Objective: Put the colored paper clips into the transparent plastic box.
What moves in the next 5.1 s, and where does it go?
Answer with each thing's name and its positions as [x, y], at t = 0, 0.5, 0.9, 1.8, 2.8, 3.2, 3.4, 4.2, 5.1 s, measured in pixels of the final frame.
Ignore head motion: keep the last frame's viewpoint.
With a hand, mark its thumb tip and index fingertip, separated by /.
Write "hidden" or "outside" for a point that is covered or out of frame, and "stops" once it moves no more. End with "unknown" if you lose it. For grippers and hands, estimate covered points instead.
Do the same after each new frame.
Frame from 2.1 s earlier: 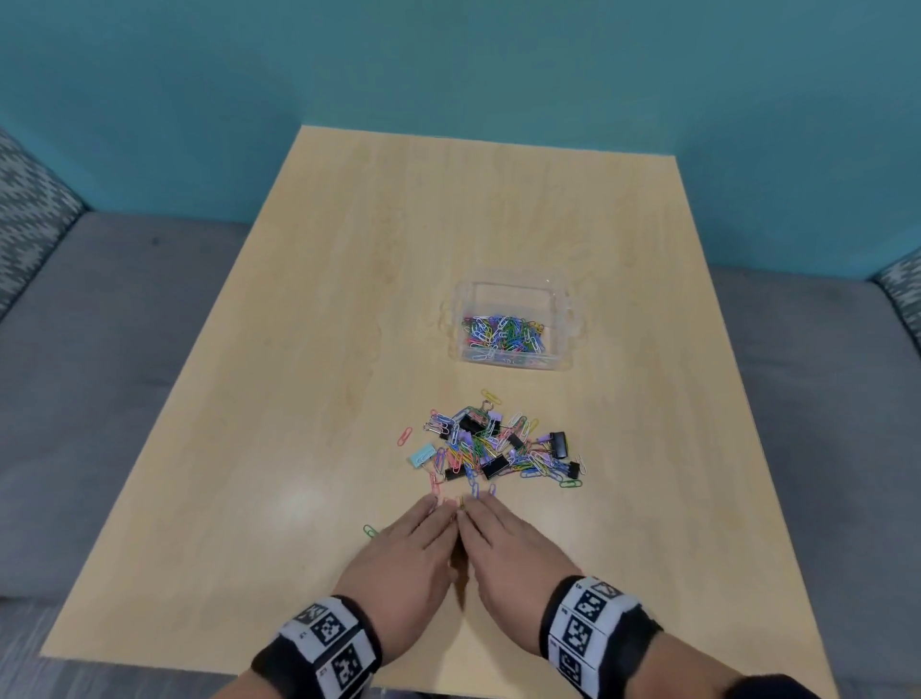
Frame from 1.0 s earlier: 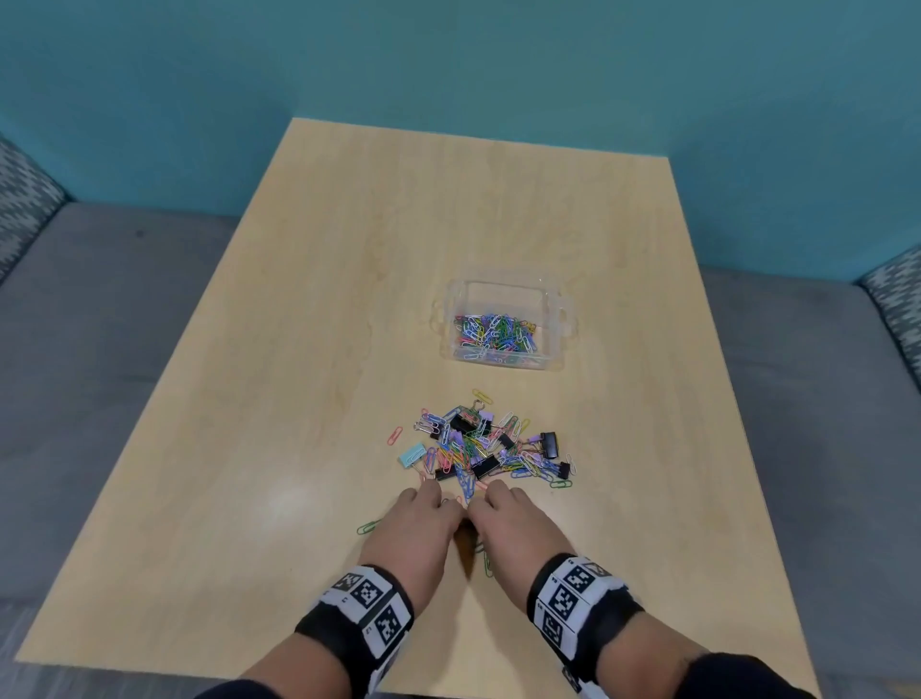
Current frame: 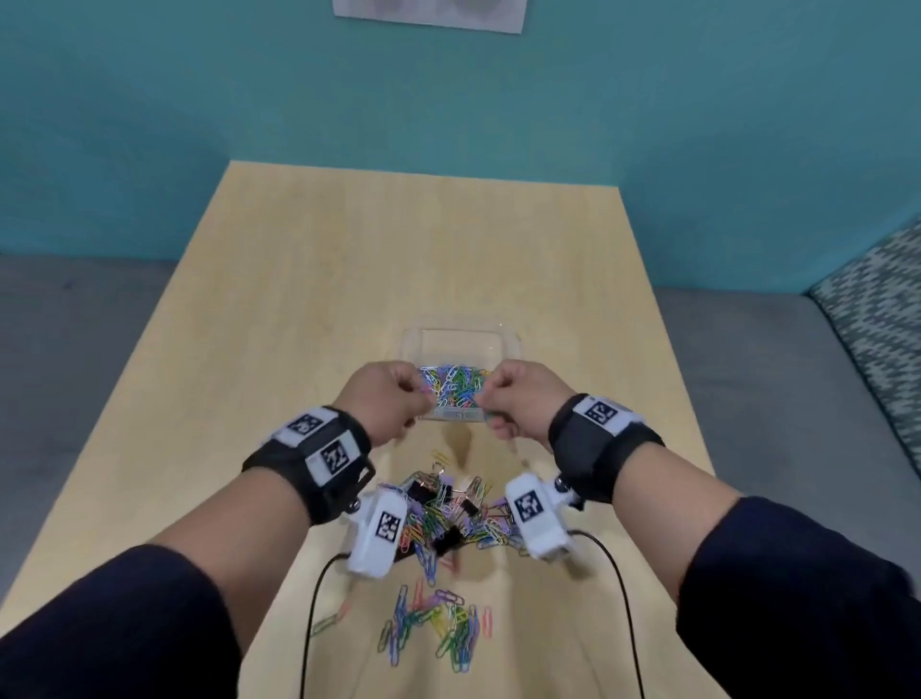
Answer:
bunch of colored paper clips: [435, 620] [435, 620] [425, 628] [448, 603] [453, 384] [453, 387] hidden hidden hidden
left hand: [432, 403]/[425, 405] [318, 561]/[309, 548] [409, 663]/[402, 579] outside/[398, 650] [423, 378]/[434, 372] [351, 544]/[347, 509] [383, 688]/[371, 610] outside/[388, 628] [407, 678]/[404, 602]
right hand: [482, 405]/[487, 400] [517, 572]/[505, 540] [444, 663]/[443, 572] [471, 602]/[468, 601] [474, 366]/[482, 363] [541, 534]/[539, 493] [516, 659]/[524, 579] [482, 642]/[486, 583] outside/[461, 617]

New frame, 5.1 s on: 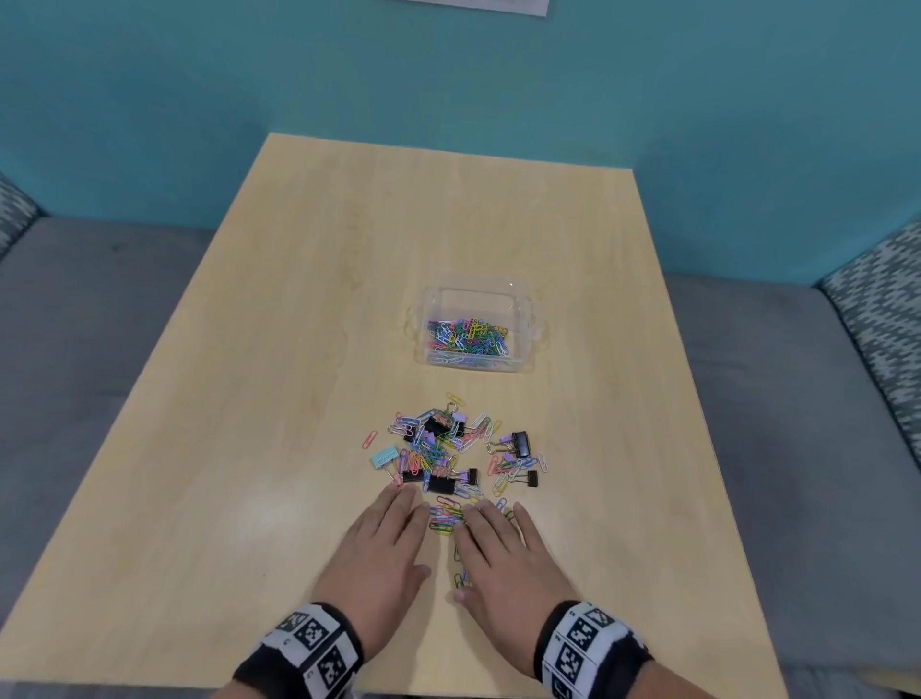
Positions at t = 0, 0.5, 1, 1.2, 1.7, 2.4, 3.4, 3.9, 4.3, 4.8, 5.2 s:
bunch of colored paper clips: [446, 522] [444, 537] [443, 554] [445, 549] [452, 539] [457, 438] [467, 336] hidden hidden hidden hidden
bunch of colored paper clips: hidden hidden hidden hidden hidden [455, 527] [452, 538] [450, 528] [450, 520] [469, 511] [491, 503]
left hand: [419, 574]/[418, 517] [436, 592]/[436, 547] [426, 596]/[426, 526] [434, 560]/[448, 516] [400, 569]/[414, 550] [411, 456]/[418, 446] [408, 619]/[406, 536] [422, 535]/[438, 526] [413, 525]/[435, 505] [415, 533]/[440, 501] [414, 540]/[456, 522]
right hand: [461, 593]/[468, 533] [450, 600]/[455, 535] [459, 591]/[465, 509] [459, 556]/[446, 517] [494, 541]/[473, 525] [502, 447]/[500, 436] [491, 598]/[495, 509] [484, 545]/[456, 524] [491, 535]/[467, 511] [498, 505]/[487, 504] [506, 505]/[501, 507]

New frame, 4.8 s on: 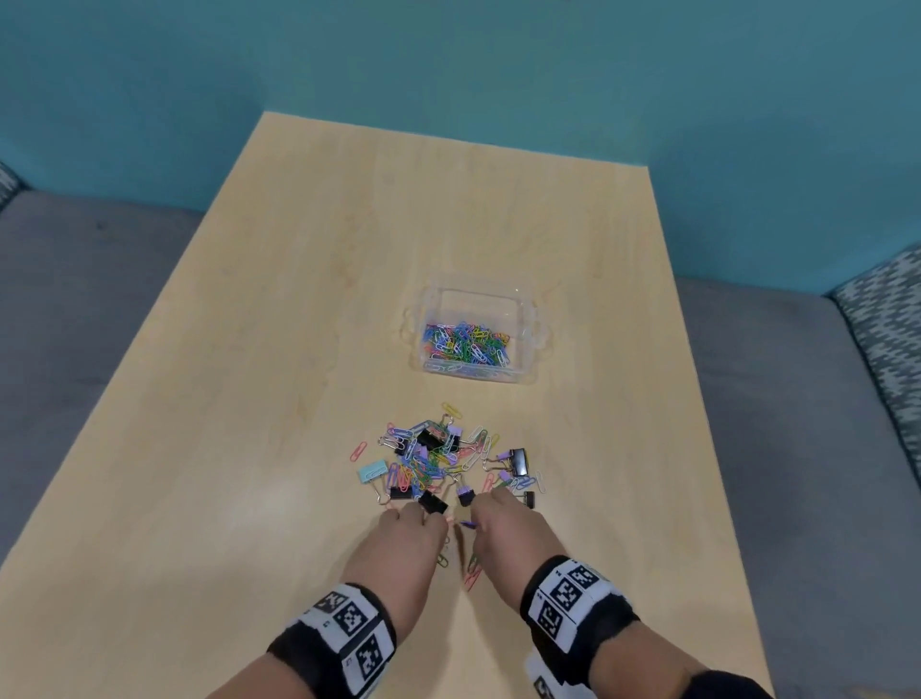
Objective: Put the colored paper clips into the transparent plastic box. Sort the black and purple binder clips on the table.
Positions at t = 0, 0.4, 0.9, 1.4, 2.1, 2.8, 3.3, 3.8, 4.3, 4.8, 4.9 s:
light blue binder clip: [373, 471] [373, 471] [373, 471] [373, 471] [373, 471] [373, 471] [375, 471] [378, 472] [372, 496] [349, 507] [352, 503]
large black binder clip: [518, 461] [518, 461] [518, 461] [518, 461] [518, 461] [518, 461] [518, 467] [524, 453] [584, 443] stops
small black binder clip: [530, 499] [530, 499] [530, 499] [530, 499] [530, 499] [521, 515] [571, 564] stops
bunch of colored paper clips: [462, 533] [485, 524] [488, 485] [508, 376] [470, 344] hidden hidden hidden hidden hidden hidden
left hand: [403, 556]/[432, 521] [402, 565]/[448, 546] [407, 556]/[440, 537] [429, 436]/[439, 436] [346, 529]/[346, 505] [347, 542]/[354, 513] [364, 504]/[367, 471] [376, 486]/[384, 459] [357, 500]/[360, 493] [330, 502]/[355, 495] [339, 511]/[357, 495]
right hand: [492, 528]/[481, 528] [501, 528]/[495, 531] [501, 498]/[495, 497] [519, 381]/[513, 380] [542, 535]/[534, 509] [524, 521]/[523, 515] [549, 489]/[520, 459] [540, 454]/[524, 446] [587, 449]/[585, 436] [552, 464]/[518, 437] [558, 457]/[531, 429]

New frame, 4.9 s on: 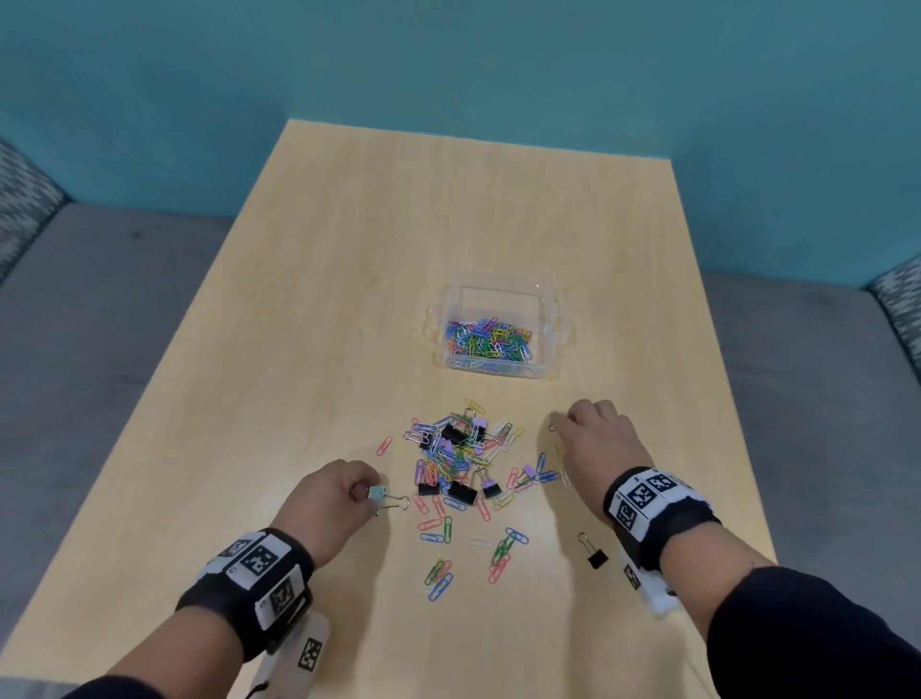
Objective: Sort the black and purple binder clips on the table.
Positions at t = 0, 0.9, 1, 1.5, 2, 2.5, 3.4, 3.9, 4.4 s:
light blue binder clip: [378, 496] [323, 488] [317, 487] [308, 484] stops
large black binder clip: [462, 493] [462, 493] [462, 493] [462, 493] [462, 493] [462, 493] [462, 493] [462, 493] [432, 496]
bunch of colored paper clips: hidden hidden hidden [466, 552] [466, 552] [464, 560] [482, 574] [471, 578] [457, 583]
left hand: [366, 503]/[383, 488] [345, 511]/[338, 494] [319, 497]/[312, 476] [390, 580]/[398, 522] [388, 518]/[388, 461] [430, 593]/[413, 536] [463, 589]/[454, 533] [452, 577]/[454, 558] [459, 497]/[460, 481]
right hand: [582, 451]/[554, 424] [586, 549]/[556, 496] [568, 543]/[544, 489] [522, 577]/[537, 534] [543, 522]/[546, 479] [496, 615]/[512, 549] [523, 578]/[536, 533] [480, 603]/[474, 551] [486, 493]/[483, 485]

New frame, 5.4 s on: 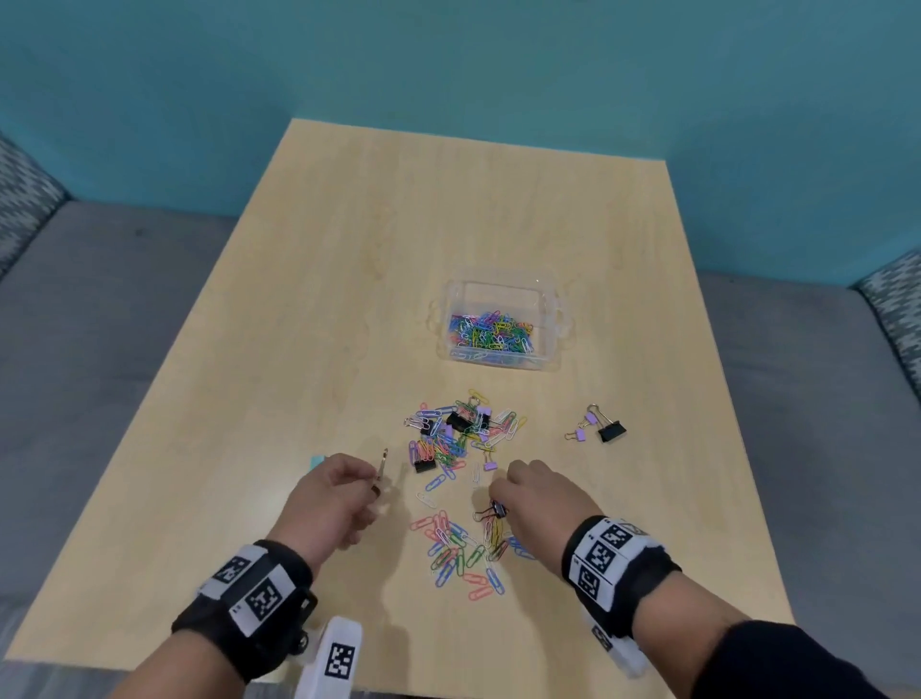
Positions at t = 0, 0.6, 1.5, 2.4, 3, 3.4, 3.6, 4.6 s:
large black binder clip: [374, 489] [346, 497] [345, 502] [336, 496] stops
small black binder clip: [498, 509] hidden hidden [577, 470] stops
medium black binder clip: [424, 466] [424, 466] [424, 466] [424, 466] [424, 466] [423, 474] [419, 477] [391, 507]
bunch of colored paper clips: [462, 551] [462, 551] [462, 551] [484, 556] [484, 570] [453, 533] [442, 533] [431, 536]
left hand: [375, 495]/[373, 483] [339, 506]/[342, 491] [338, 513]/[339, 501] [453, 536]/[456, 498] [461, 519]/[460, 480] [420, 524]/[427, 496] [410, 532]/[417, 500] [403, 512]/[405, 489]
right hand: [529, 517]/[505, 507] [507, 505]/[497, 497] [507, 536]/[499, 521] [523, 572]/[504, 526] [495, 544]/[486, 493] [490, 536]/[470, 493] [466, 535]/[447, 482] [486, 542]/[460, 497]

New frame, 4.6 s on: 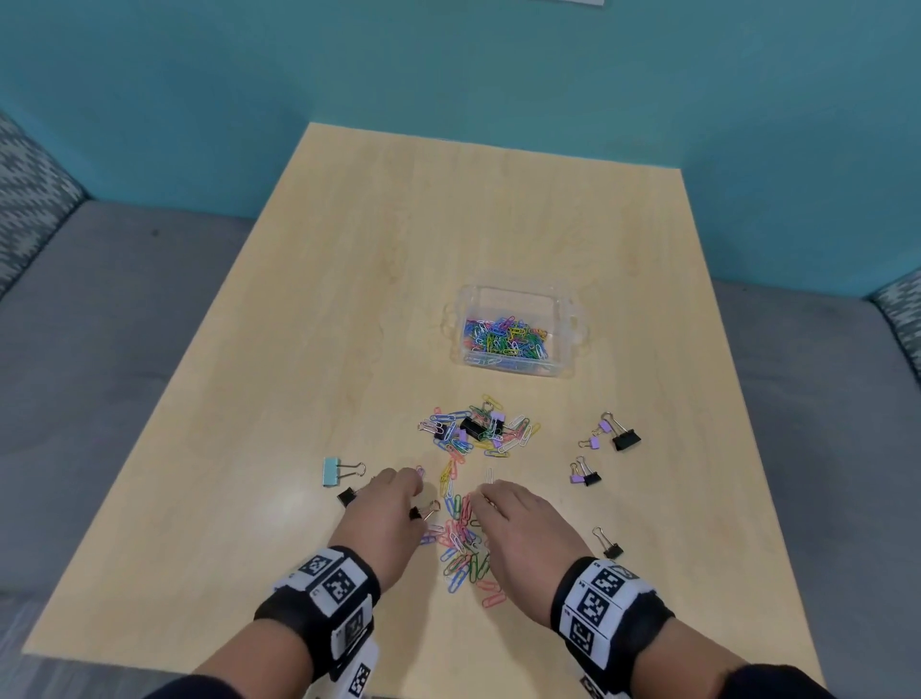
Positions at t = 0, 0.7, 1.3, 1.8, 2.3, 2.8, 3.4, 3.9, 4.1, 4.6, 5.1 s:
medium black binder clip: [414, 513] [368, 514] hidden hidden hidden hidden hidden hidden hidden hidden hidden
small black binder clip: [440, 431] [440, 431] [440, 431] [441, 429] [431, 456] [432, 447] [420, 452] [411, 456] [405, 456] [399, 467] hidden
left hand: [417, 516]/[418, 494] [383, 507]/[374, 521] [417, 509]/[428, 488] [422, 473]/[436, 423] [408, 518]/[415, 467] [424, 477]/[424, 440] [412, 493]/[419, 461] [384, 505]/[394, 471] [381, 501]/[392, 469] [387, 492]/[393, 482] [388, 497]/[390, 484]
right hand: [499, 549]/[473, 503] [441, 539]/[426, 486] [440, 519]/[445, 472] [447, 541]/[450, 488] [448, 531]/[452, 472] [449, 566]/[454, 506] [444, 486]/[431, 427] [446, 501]/[429, 450] [449, 514]/[434, 458] [430, 517]/[427, 467] [435, 507]/[418, 458]

